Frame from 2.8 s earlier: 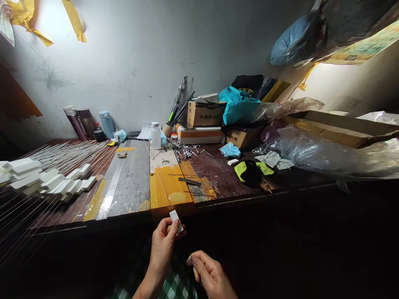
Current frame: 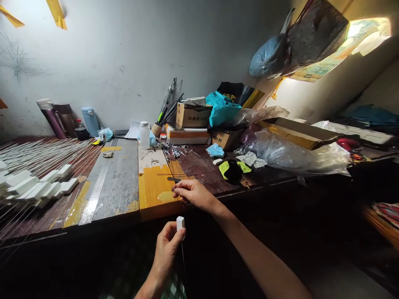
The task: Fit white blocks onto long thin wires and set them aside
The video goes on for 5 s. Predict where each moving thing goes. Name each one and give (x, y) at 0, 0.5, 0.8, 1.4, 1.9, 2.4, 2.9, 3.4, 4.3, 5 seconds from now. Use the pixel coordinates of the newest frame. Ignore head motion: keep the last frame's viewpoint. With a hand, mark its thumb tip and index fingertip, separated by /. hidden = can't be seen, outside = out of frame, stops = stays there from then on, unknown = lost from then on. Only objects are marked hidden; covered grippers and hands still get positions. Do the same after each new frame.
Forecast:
white rectangular block: (180, 223) (172, 215) (171, 215) (169, 217) (168, 217) (172, 213) (172, 214) (172, 214) (174, 214) (170, 214)
long thin wire: (177, 191) (168, 202) (167, 206) (174, 232) (176, 240) (180, 237) (180, 234) (179, 234) (181, 233) (177, 235)
left hand: (185, 228)/(185, 230) (176, 215)/(175, 220) (175, 213)/(173, 219) (174, 215)/(172, 223) (172, 214)/(172, 222) (178, 212)/(176, 218) (178, 212)/(176, 218) (178, 211)/(175, 219) (182, 211)/(177, 219) (176, 212)/(173, 220)
right hand: (175, 190)/(172, 193) (166, 178)/(168, 173) (181, 240)/(184, 235) (185, 256)/(185, 261) (193, 276)/(194, 290) (194, 265)/(192, 276) (191, 252)/(187, 263) (186, 250)/(187, 267) (190, 254)/(190, 270) (184, 259)/(184, 270)

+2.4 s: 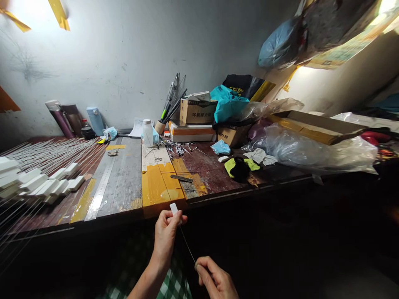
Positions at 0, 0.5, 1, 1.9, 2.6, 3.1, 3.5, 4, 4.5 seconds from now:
long thin wire: (183, 235) (183, 232) (182, 232) (184, 232) (180, 233) (179, 231) (179, 232) (168, 203) (167, 195)
left hand: (181, 210)/(178, 216) (180, 210)/(179, 217) (180, 210)/(178, 217) (184, 209)/(180, 217) (179, 210)/(176, 219) (177, 207)/(175, 215) (178, 209)/(175, 217) (177, 213)/(177, 220) (184, 218)/(181, 218)
right hand: (197, 264)/(195, 275) (194, 251)/(190, 262) (189, 249)/(190, 265) (193, 253)/(193, 269) (186, 258)/(187, 269) (188, 251)/(185, 266) (188, 256)/(188, 268) (189, 259)/(189, 270) (207, 263)/(202, 259)

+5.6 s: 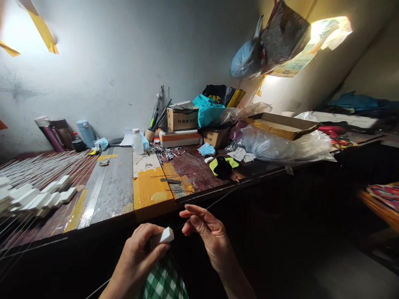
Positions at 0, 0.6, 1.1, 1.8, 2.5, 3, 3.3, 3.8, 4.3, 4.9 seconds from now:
white rectangular block: (164, 237) (135, 240) (72, 250) (81, 237) (86, 240) (109, 252) (111, 253) (113, 256) (117, 249) (121, 244)
long thin wire: (181, 226) hidden hidden (88, 213) (108, 204) (138, 204) (142, 204) (149, 203) (144, 221) (147, 204)
left hand: (167, 244)/(166, 241) (135, 252)/(141, 242) (74, 241)/(78, 259) (81, 229)/(86, 249) (79, 245)/(93, 230) (105, 252)/(119, 240) unknown
right hand: (192, 216)/(186, 212) (171, 208)/(169, 208) (109, 217)/(103, 219) (95, 209)/(83, 205) (122, 215)/(116, 207) (184, 187)/(179, 187) (184, 189)/(178, 190) (151, 231)/(143, 234) (134, 265)/(136, 270) (180, 190)/(176, 192)

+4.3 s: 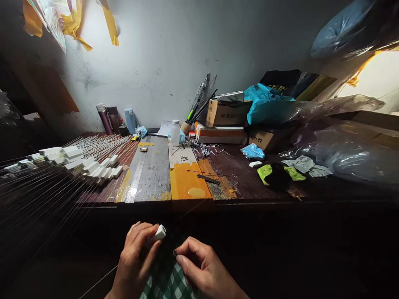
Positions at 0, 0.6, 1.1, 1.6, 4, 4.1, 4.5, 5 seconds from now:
white rectangular block: (158, 234) (161, 231) (199, 262) (248, 269) (166, 246) hidden hidden hidden
long thin wire: (184, 216) (186, 199) (210, 254) (225, 257) (149, 208) (148, 211) (138, 207) (135, 210)
left hand: (157, 242)/(160, 232) (157, 244)/(161, 230) (196, 262)/(199, 252) unknown
right hand: (176, 257)/(178, 263) (222, 193)/(218, 194) (223, 249)/(211, 245) (278, 286)/(267, 282) (196, 229)/(192, 230) (199, 193)/(195, 195) (182, 159)/(182, 156) (183, 158)/(184, 155)

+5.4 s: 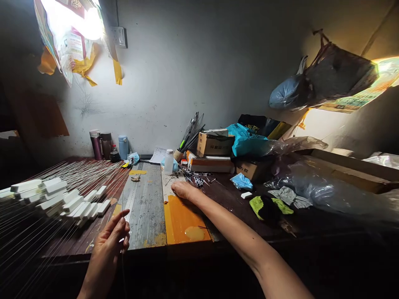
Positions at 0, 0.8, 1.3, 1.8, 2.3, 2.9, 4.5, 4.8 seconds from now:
long thin wire: (123, 266) (122, 268) (123, 265) (124, 263) (126, 260) (133, 255) stops
left hand: (127, 219)/(128, 211) (128, 223)/(126, 212) (128, 221)/(128, 213) (127, 218)/(127, 211) (131, 214)/(131, 204) (140, 209)/(145, 202) stops
right hand: (171, 192)/(170, 188) (189, 187)/(189, 184) (180, 188)/(180, 185) (179, 186)/(179, 183) (168, 181)/(166, 181) (141, 179)/(142, 182) (141, 181)/(142, 184) (137, 185)/(140, 188)

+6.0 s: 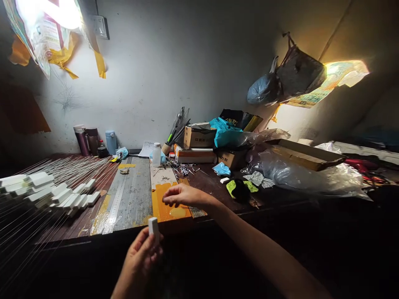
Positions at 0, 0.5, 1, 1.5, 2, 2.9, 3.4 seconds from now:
white rectangular block: (153, 232) (136, 229) (146, 249) (148, 250) (152, 253) (150, 258) (150, 258)
long thin wire: (152, 203) (155, 197) (182, 197) (185, 202) (190, 206) stops
flat dark metal blade: (188, 198) (188, 200) (174, 204) (157, 223) (166, 217) (164, 224) (161, 229)
left hand: (154, 235)/(153, 230) (138, 232)/(137, 227) (148, 252)/(149, 245) (149, 255)/(151, 247) (141, 263)/(142, 268) stops
right hand: (166, 196)/(166, 197) (191, 197)/(192, 198) (182, 216)/(177, 208) (170, 239)/(165, 234) (172, 231)/(172, 230) (177, 242)/(171, 238) (173, 246)/(167, 245)

